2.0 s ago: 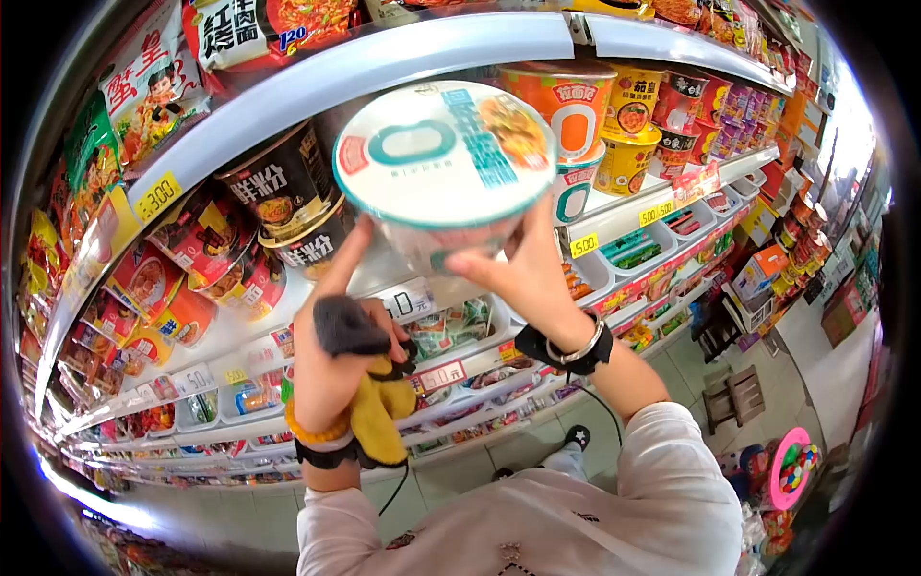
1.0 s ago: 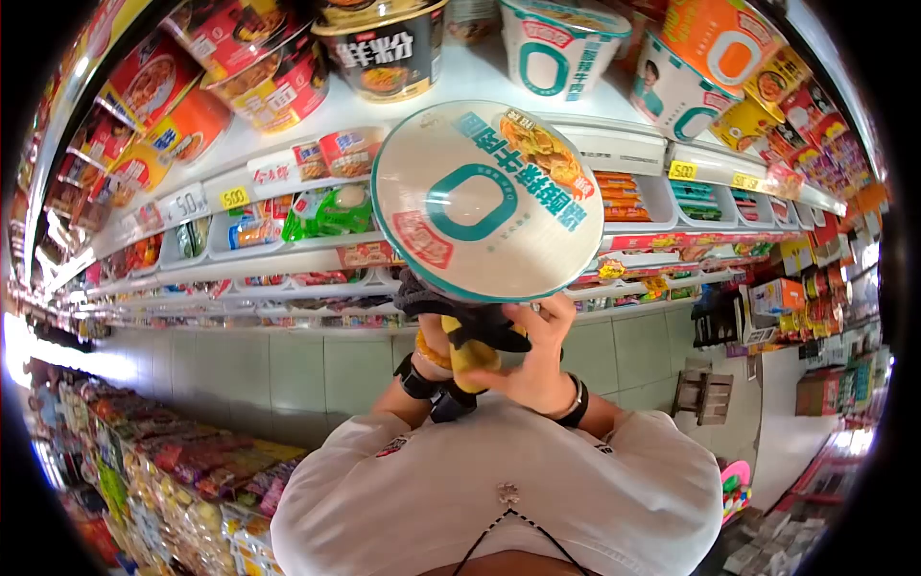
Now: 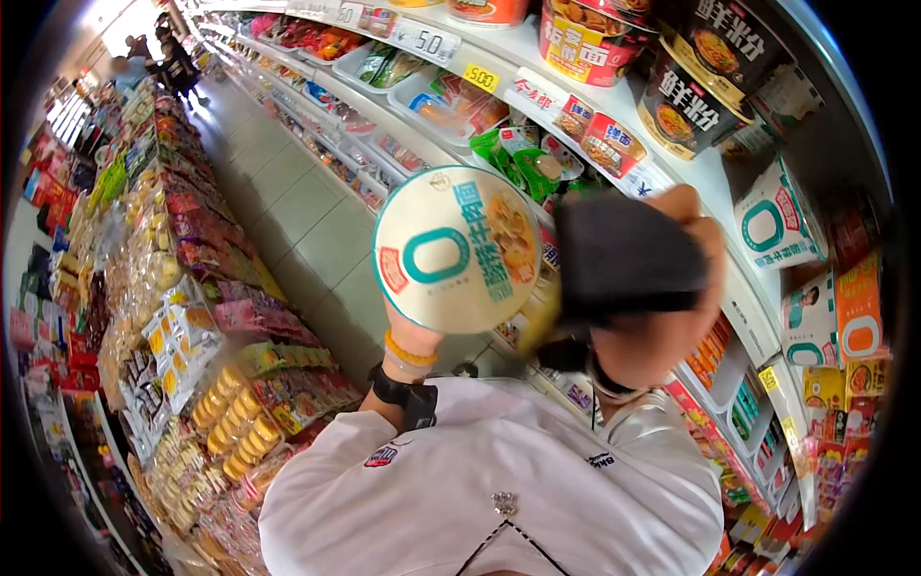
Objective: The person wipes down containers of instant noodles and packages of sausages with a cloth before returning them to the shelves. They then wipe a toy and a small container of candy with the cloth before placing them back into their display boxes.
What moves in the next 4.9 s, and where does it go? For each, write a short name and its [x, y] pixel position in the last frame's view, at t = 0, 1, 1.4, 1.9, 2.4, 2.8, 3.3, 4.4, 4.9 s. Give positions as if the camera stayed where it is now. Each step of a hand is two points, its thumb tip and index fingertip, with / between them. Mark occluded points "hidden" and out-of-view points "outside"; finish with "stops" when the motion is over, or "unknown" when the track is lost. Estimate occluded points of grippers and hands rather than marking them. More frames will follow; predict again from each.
white and teal instant noodle cup: [456, 251] [574, 296] [657, 318] [607, 357] [617, 386] [637, 357] [670, 353] [796, 402] [828, 184]
yellow and dark gray cloth: [616, 266] [636, 242] [712, 340] [709, 516] [670, 497] [689, 473] [726, 496] [763, 469] [774, 473]
left hand: [401, 258]/[421, 230] [509, 233]/[583, 211] [619, 278]/[665, 294] [657, 343]/[664, 303] [704, 404]/[712, 372] [718, 385]/[721, 361] [729, 396]/[734, 378] [831, 371]/[816, 313] [841, 184]/[821, 119]
right hand: [632, 306]/[631, 269] [562, 374]/[623, 258] [687, 357]/[717, 353] [704, 527]/[697, 511] [679, 528]/[686, 515] [701, 504]/[707, 496] [742, 496]/[744, 500] [740, 463]/[779, 455] [767, 464]/[793, 464]

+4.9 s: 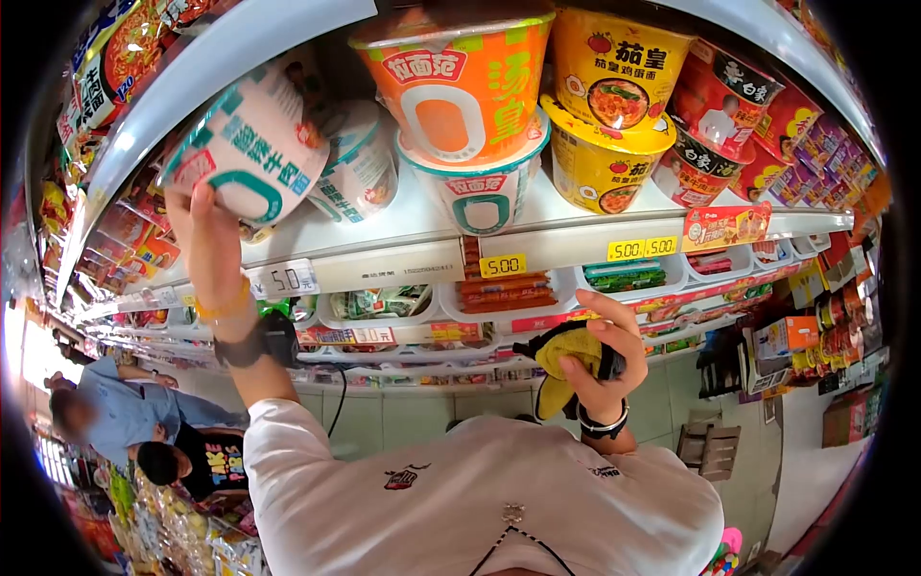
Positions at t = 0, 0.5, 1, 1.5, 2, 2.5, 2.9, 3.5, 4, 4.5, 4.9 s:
white and teal instant noodle cup: [252, 148] [305, 108] [304, 109] [298, 120] [280, 147] hidden hidden hidden hidden hidden hidden
yellow and dark gray cloth: [567, 360] [574, 360] [569, 359] [611, 346] [697, 310] [766, 306] [804, 322] [841, 331] [845, 367] [861, 415] hidden
left hand: [196, 189]/[193, 154] [260, 122]/[262, 98] [290, 150]/[262, 121] [298, 152]/[276, 125] [283, 168]/[271, 157] [476, 281]/[426, 244] [784, 344]/[783, 279] [839, 334]/[846, 311] [842, 370]/[851, 357] unknown
right hand: [552, 356]/[587, 325] [562, 357]/[588, 328] [563, 346]/[581, 318] [606, 332]/[624, 305] [688, 303]/[699, 275] [755, 296]/[763, 273] [825, 340]/[822, 298] unknown

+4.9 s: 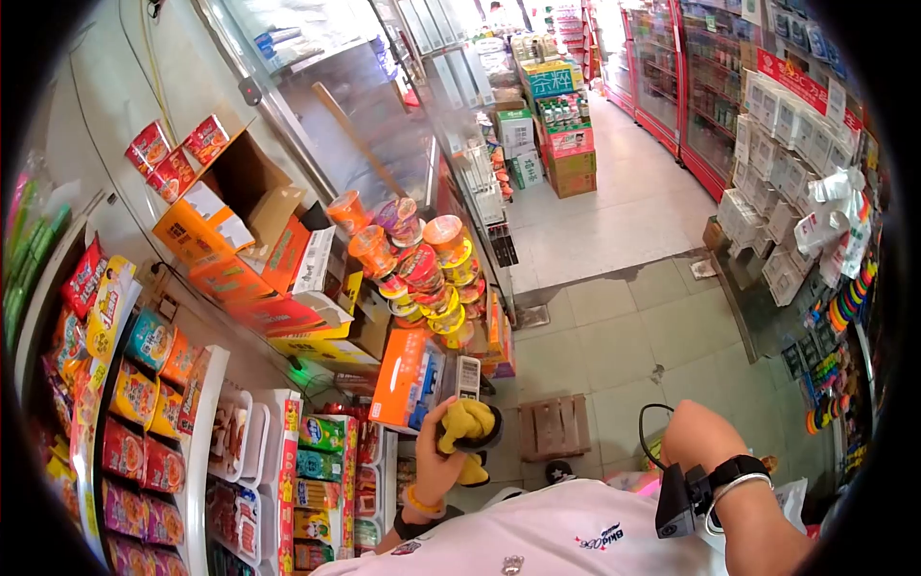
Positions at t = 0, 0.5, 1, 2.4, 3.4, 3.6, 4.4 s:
yellow and dark gray cloth: [468, 431] [438, 437] [441, 448] [430, 449] [425, 452] [421, 453] [387, 478]
left hand: [469, 439]/[452, 402] [439, 447]/[421, 413] [442, 459]/[424, 424] [432, 460]/[416, 424] [428, 461]/[411, 428] [425, 461]/[407, 428] [390, 490]/[369, 458]
right hand: [691, 567]/outside [655, 575]/outside outside outside unknown

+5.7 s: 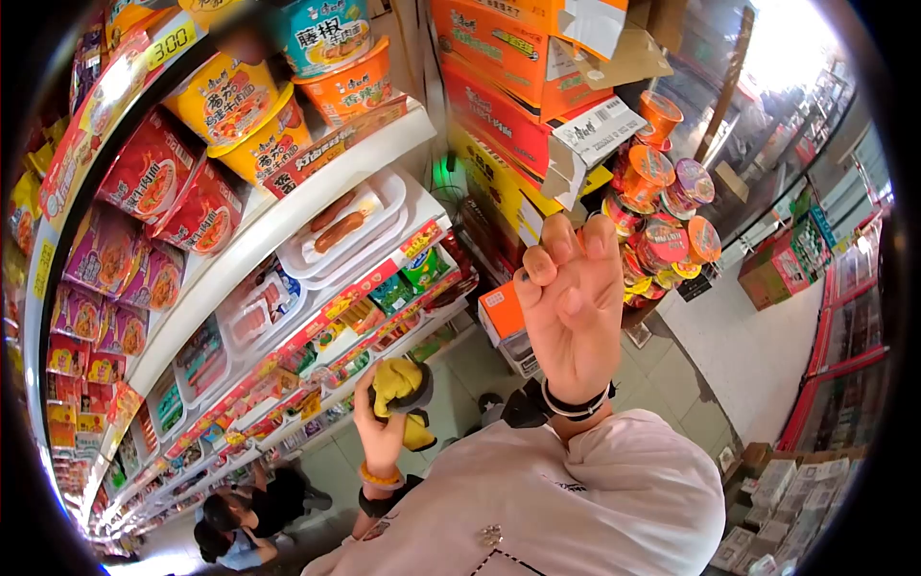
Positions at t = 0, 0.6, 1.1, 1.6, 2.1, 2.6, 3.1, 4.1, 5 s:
yellow and dark gray cloth: [401, 392] [386, 386] [378, 379] [371, 371] [367, 365] [370, 353] [509, 318] [289, 383] [239, 377]
purple instant noodle bag: hidden hidden hidden [88, 76] [88, 76] [88, 76] [88, 76] [88, 76] [110, 58]
left hand: [403, 402]/[380, 366] [388, 396]/[362, 364] [380, 388]/[351, 354] [370, 386]/[343, 352] [367, 381]/[339, 347] [370, 371]/[345, 332] [502, 330]/[499, 286] [290, 399]/[270, 358] [240, 397]/[226, 356]
right hand: [566, 305]/[599, 254] [485, 301]/[527, 243] [454, 304]/[504, 246] [417, 282]/[394, 278] [391, 298]/[381, 289] [419, 338]/[418, 327] [622, 547]/[590, 561] [230, 460]/[227, 467] unknown

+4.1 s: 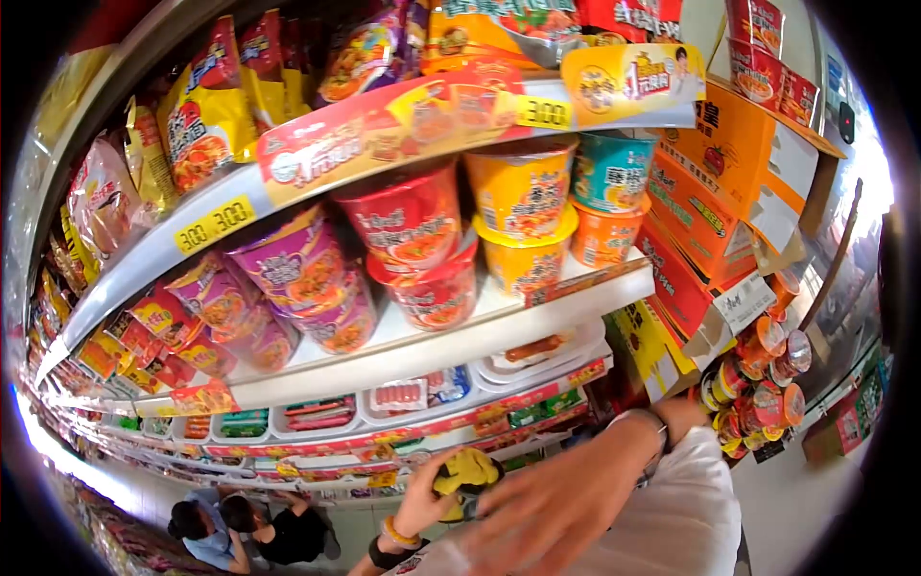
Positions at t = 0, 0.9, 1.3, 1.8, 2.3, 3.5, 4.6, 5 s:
yellow and dark gray cloth: [466, 477] [401, 452] [397, 457] [408, 461] [403, 464] [608, 461] [599, 467] [578, 462]
purple instant noodle bag: [368, 52] [386, 52] [357, 32] [323, 57] [290, 95] hidden hidden hidden
small orange snack packet: hidden hidden hidden hidden hidden hidden [420, 403] [420, 426]
left hand: [456, 491]/[457, 449] [389, 469]/[394, 427] [384, 472]/[390, 433] [394, 476]/[403, 438] [390, 477]/[394, 440] [500, 452]/[499, 422] [419, 411]/[429, 406] [423, 442]/[430, 447]
right hand: [544, 561]/[528, 567] [330, 22]/[352, 0] outside [259, 13]/[276, 6] [239, 30]/[300, 14] [611, 479]/[615, 459] [597, 480]/[604, 464] [573, 479]/[580, 461]

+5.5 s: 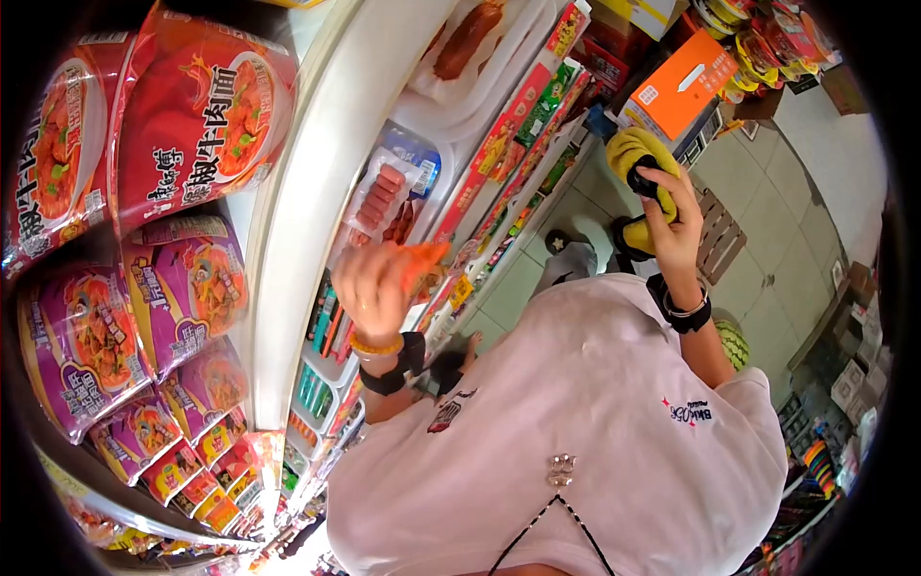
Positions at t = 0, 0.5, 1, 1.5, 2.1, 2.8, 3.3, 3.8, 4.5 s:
yellow and dark gray cloth: [642, 173] [626, 164] [616, 141] [626, 142] [633, 149] [641, 158] [553, 233] [409, 240] [413, 237]
white pack of mini sausages: [380, 197] [375, 223] [349, 253] [349, 236] [374, 242] [374, 242] [374, 242] [374, 242] hidden
white pack of mini sausages: hidden hidden hidden hidden hidden [332, 221] [346, 231] [345, 233] [369, 238]
left hand: [419, 263]/[403, 250] [385, 250]/[359, 223] [350, 263]/[327, 241] [353, 242]/[332, 217] [333, 226]/[315, 210] [333, 239]/[316, 205] [343, 244]/[323, 214] [323, 265]/[302, 236] [339, 245]/[332, 220]
right hand: [650, 203]/[644, 173] [636, 197]/[627, 165] [627, 172]/[616, 139] [635, 171]/[627, 140] unknown

